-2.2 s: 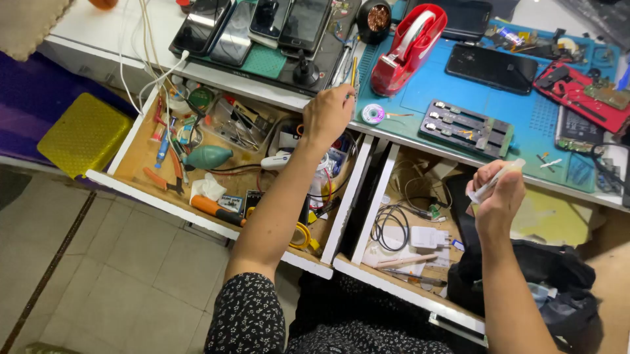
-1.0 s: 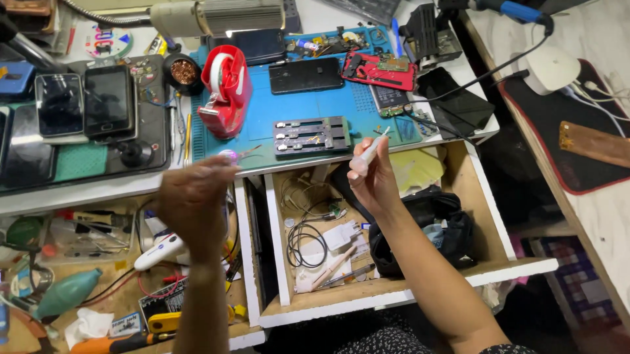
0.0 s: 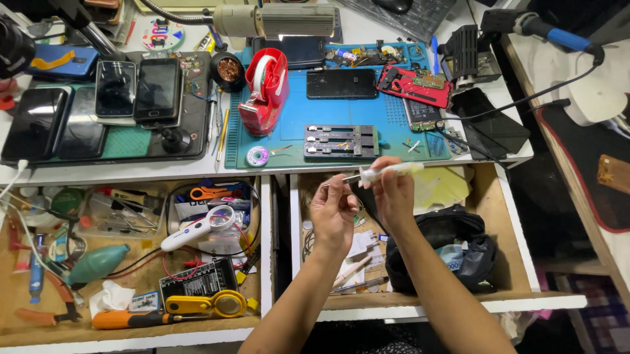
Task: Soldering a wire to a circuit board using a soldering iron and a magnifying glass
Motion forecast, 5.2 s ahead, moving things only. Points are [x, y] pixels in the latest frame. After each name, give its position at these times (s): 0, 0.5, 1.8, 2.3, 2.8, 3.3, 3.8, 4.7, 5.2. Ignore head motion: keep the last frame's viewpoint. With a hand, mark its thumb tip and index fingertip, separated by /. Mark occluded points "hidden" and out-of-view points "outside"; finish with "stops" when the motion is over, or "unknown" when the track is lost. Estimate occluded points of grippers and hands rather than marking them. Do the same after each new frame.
flux syringe with yellowish paste: [390, 172] [363, 188] [407, 171] [355, 175] stops
metal tweezers: [345, 180] hidden [309, 190] [322, 184] [336, 177] stops
left hand: [338, 178]/[343, 180] [337, 192]/[348, 189] [287, 179]/[307, 184] [328, 177]/[332, 152] [335, 186]/[335, 179] [334, 184]/[335, 177] [332, 182]/[335, 177] stops
right hand: [392, 171]/[378, 167] [345, 188]/[347, 186] [395, 165]/[387, 172] [352, 180]/[351, 175] [350, 181]/[346, 167] stops

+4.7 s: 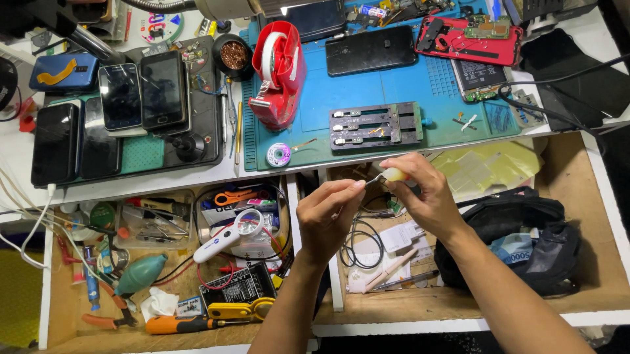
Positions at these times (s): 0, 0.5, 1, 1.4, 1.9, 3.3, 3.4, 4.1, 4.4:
metal tweezers: [371, 181] [372, 184] [373, 185] [371, 181] [364, 183] hidden hidden [330, 180] [314, 175]
left hand: [362, 188]/[368, 186] [366, 189]/[370, 190] [366, 189]/[372, 191] [362, 188]/[366, 188] [358, 191]/[360, 184] [360, 187]/[360, 180] [359, 188]/[360, 179] [331, 199]/[340, 164] [327, 184]/[339, 176]

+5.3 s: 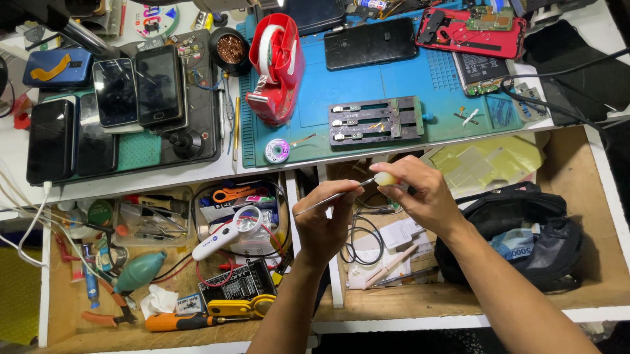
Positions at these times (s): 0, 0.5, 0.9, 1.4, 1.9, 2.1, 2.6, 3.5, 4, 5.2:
flux syringe with yellowish paste: [385, 179] [385, 178] [385, 179] [386, 178] [430, 140] [431, 141] [433, 136] stops
metal tweezers: [333, 198] [333, 197] [333, 196] [317, 179] [319, 168] [341, 146] [348, 134] stops
left hand: [354, 189]/[358, 187] [355, 188]/[360, 187] [353, 187]/[360, 187] [336, 178]/[343, 174] [341, 164]/[346, 159] [362, 140]/[366, 136] [366, 129]/[366, 125] [366, 130]/[368, 124] [365, 129]/[369, 125] [358, 131]/[364, 127]
right hand: [378, 188]/[373, 168] [379, 188]/[374, 167] [380, 189]/[374, 168] [379, 187]/[376, 166] [423, 148]/[420, 142] [425, 148]/[419, 143] [428, 142]/[421, 140] stops

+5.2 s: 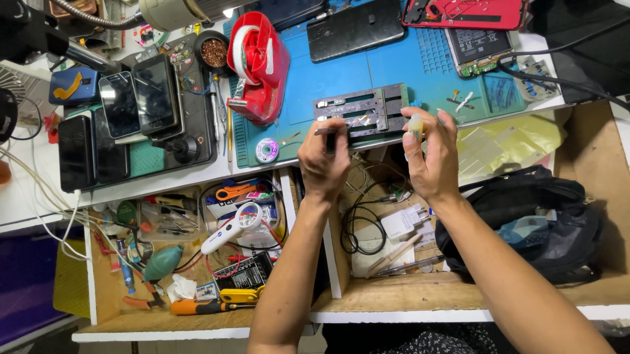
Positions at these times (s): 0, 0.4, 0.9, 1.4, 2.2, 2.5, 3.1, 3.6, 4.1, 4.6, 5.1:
flux syringe with yellowish paste: [414, 126] [416, 125] [412, 139] [405, 147] [213, 136] [230, 128] [240, 129] stops
metal tweezers: [337, 129] [293, 116] [296, 92] [303, 101] [305, 120] stops
left hand: [338, 129]/[343, 125] [299, 112]/[300, 104] [302, 114]/[298, 102] [297, 126]/[298, 109] [229, 141]/[215, 133] [242, 138]/[233, 128] [247, 148]/[218, 126] [446, 291]/[451, 293] [430, 285]/[436, 277] [419, 276]/[419, 273] [422, 281]/[426, 273]
right hand: [407, 133]/[404, 130] [409, 133]/[407, 130] [403, 139]/[407, 129] [398, 145]/[400, 135] [392, 155]/[397, 154] [407, 166]/[397, 186] [411, 145]/[422, 166] [500, 128]/[459, 144] outside outside unknown

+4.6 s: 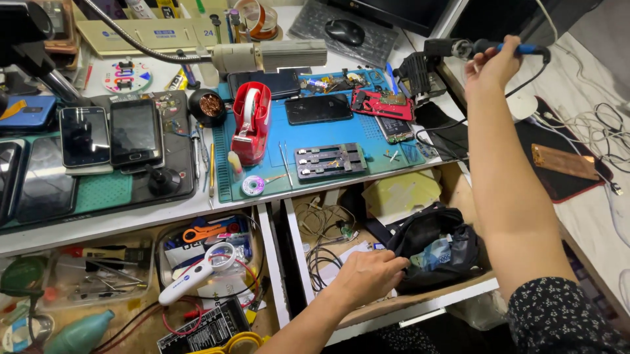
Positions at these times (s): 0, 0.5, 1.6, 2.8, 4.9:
blue-handled soldering iron: [505, 47] hidden [416, 169] [237, 114] hidden
left hand: [398, 269]/[398, 267] [399, 275]/[402, 267] [394, 267]/[395, 260] [391, 273]/[384, 278] [328, 239]/[331, 233]
right hand: [511, 37]/[500, 46] outside [409, 163]/[406, 162] [214, 119]/[217, 113] unknown

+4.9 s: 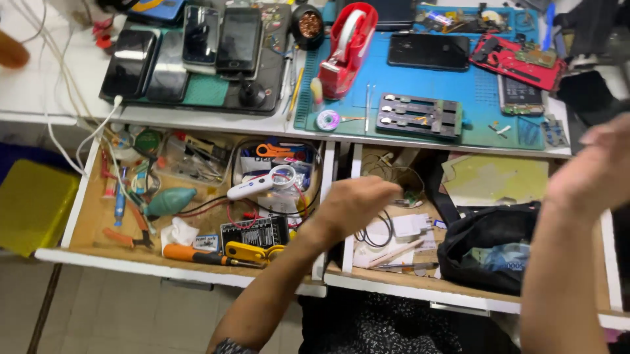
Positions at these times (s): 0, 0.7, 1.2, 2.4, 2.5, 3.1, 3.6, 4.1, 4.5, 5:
blue-handled soldering iron: hidden [528, 161] [552, 162] [520, 158] [517, 150] [507, 147] [502, 150] stops
white magnifying glass: [262, 183] [265, 170] [415, 137] [409, 124] [417, 122] [418, 133] [417, 131] stops
left hand: [388, 197]/[394, 192] [264, 186]/[256, 169] [402, 149]/[393, 130] [401, 146]/[396, 124] [408, 143]/[403, 121] [405, 148]/[407, 130] [405, 148]/[404, 132] [406, 144]/[405, 128] stops

